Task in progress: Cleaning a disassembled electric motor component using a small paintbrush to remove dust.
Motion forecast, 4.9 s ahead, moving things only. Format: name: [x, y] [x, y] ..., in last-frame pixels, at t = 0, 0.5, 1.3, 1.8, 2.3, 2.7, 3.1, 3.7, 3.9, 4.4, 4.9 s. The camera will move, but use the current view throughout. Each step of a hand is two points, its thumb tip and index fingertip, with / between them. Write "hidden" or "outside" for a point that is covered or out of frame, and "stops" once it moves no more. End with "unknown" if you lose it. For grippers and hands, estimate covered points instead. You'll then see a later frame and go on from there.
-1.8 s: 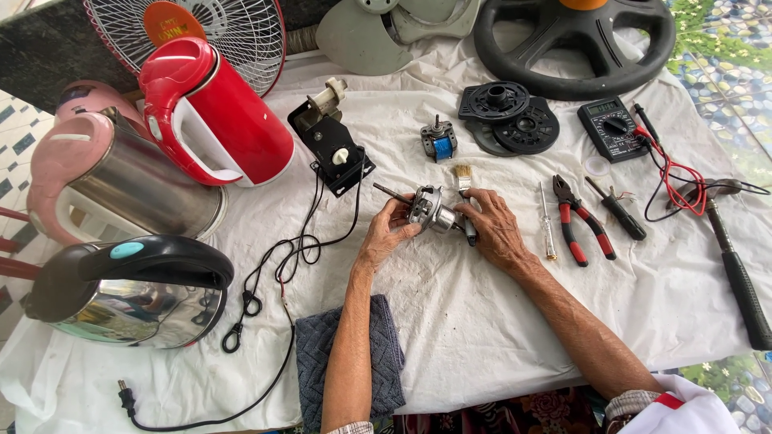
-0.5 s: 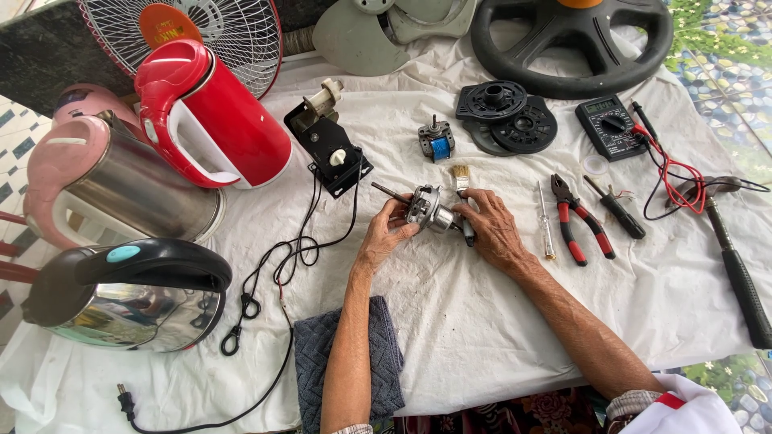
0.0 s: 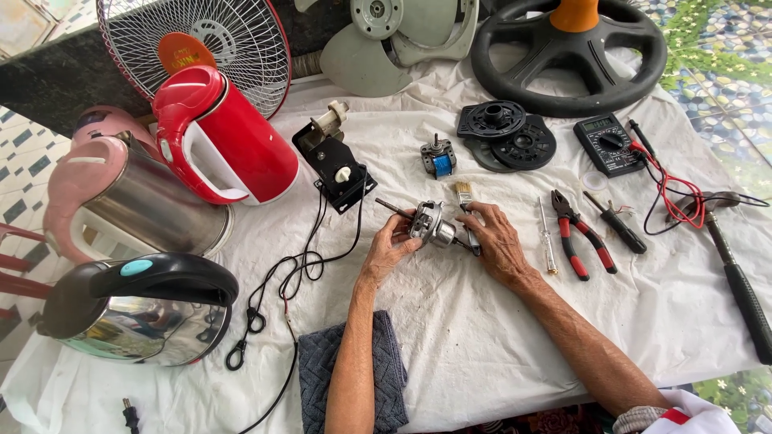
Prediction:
small black-handled paintbrush: [468, 216] [480, 215] [479, 205] [480, 206] [472, 214] [472, 211] [466, 216] stops
right hand: [462, 232]/[458, 222] [476, 221]/[467, 215] [472, 224]/[469, 204] [478, 222]/[471, 204] [472, 225]/[464, 214] [472, 223]/[465, 213] [466, 231]/[459, 221] stops

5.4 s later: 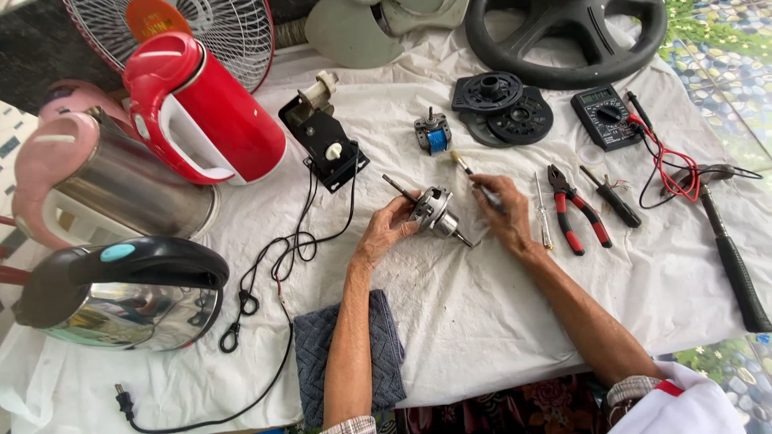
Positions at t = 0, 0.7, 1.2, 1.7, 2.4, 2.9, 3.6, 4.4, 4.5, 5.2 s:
small black-handled paintbrush: [475, 181] [423, 157] [431, 171] [433, 171] [454, 171] [458, 181] [451, 190] [497, 179] [492, 183] [458, 199]
right hand: [475, 193]/[471, 181] [410, 162]/[413, 155] [425, 170]/[435, 164] [429, 175]/[434, 168] [444, 168]/[451, 167] [444, 178]/[453, 177] [435, 187]/[444, 188] [482, 171]/[487, 176] [479, 176]/[486, 179] [441, 202]/[446, 199]

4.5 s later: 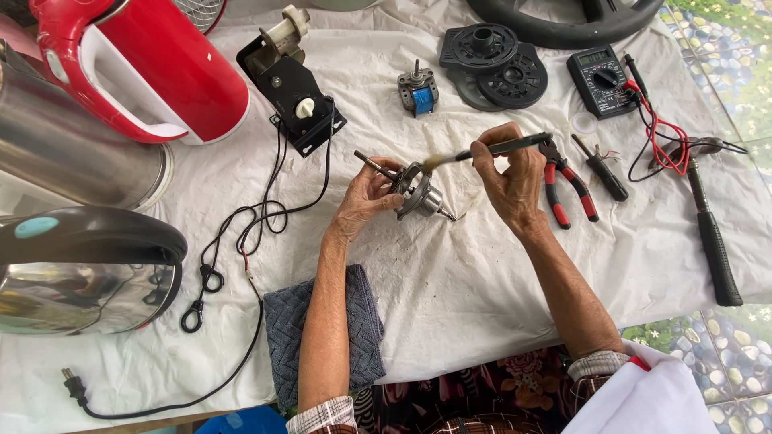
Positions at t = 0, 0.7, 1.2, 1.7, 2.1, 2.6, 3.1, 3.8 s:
silver metal motor with shaft: [416, 192] [417, 192] [417, 173] [422, 175] stops
small black-handled paintbrush: [487, 151] [447, 167] [446, 161] [494, 152] [490, 149] [457, 164] [521, 137] [499, 150]
right hand: [473, 142]/[480, 145] [429, 171]/[434, 167] [432, 174]/[434, 166] [494, 141]/[470, 141] [475, 149]/[475, 137] [440, 162]/[440, 159] [509, 118]/[505, 130] [496, 133]/[486, 146]

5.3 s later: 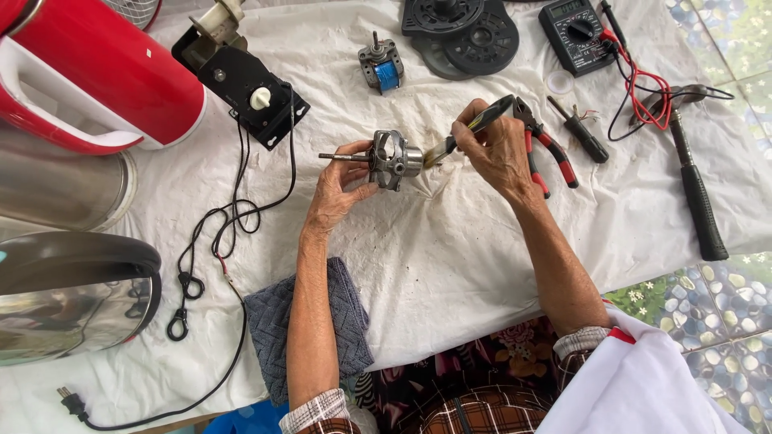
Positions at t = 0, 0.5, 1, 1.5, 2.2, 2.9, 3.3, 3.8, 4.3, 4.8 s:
small black-handled paintbrush: [466, 130] [467, 114] [432, 134] [420, 138] [426, 130] [425, 134] [424, 136] [441, 121] [448, 141] [408, 183]
left hand: [383, 187]/[368, 142] [384, 186]/[369, 142] [383, 188]/[370, 142] [381, 185]/[369, 142] [385, 186]/[366, 134] [395, 181]/[368, 135] [407, 189]/[368, 134] stops
right hand: [456, 125]/[459, 130] [453, 112]/[451, 110] [418, 145]/[412, 130] [407, 181]/[407, 141] [405, 175]/[409, 132] [406, 177]/[409, 135] [407, 180]/[408, 138] [425, 148]/[422, 117] [468, 123]/[436, 139] [393, 176]/[402, 186]

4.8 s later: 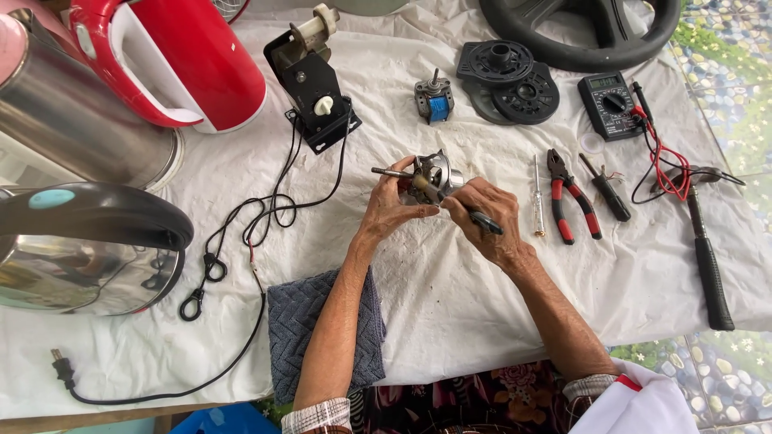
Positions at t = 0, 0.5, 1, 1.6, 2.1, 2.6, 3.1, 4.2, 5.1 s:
small black-handled paintbrush: [456, 205] [478, 160] stops
right hand: [444, 196]/[449, 207] [469, 171]/[467, 156] [468, 177]/[461, 166] stops

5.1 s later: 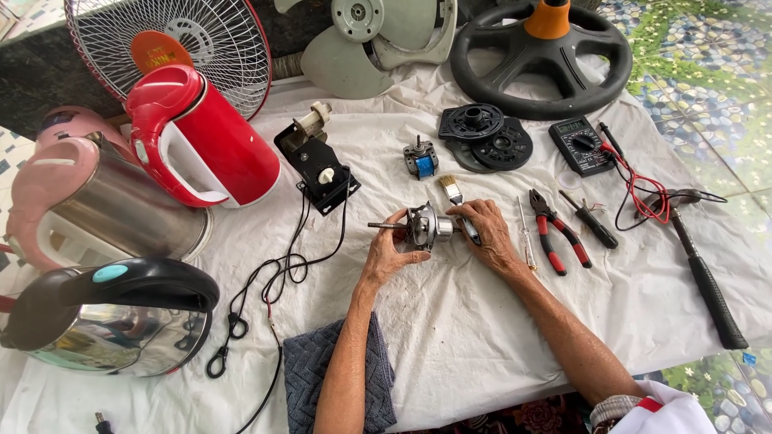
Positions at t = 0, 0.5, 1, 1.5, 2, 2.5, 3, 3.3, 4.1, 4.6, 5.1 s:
small black-handled paintbrush: [461, 210] [459, 211] [459, 212] [459, 212] [475, 203] [475, 220] [473, 225] [486, 221] [492, 214] [495, 213] [469, 209]
right hand: [459, 223]/[448, 213] [460, 226]/[446, 215] [463, 227]/[445, 216] [462, 227]/[445, 216] [470, 207]/[466, 203] [474, 205]/[463, 216] [467, 210]/[459, 222] [482, 205]/[471, 218] [492, 199]/[480, 214] [497, 197]/[484, 210] [464, 222]/[457, 214]

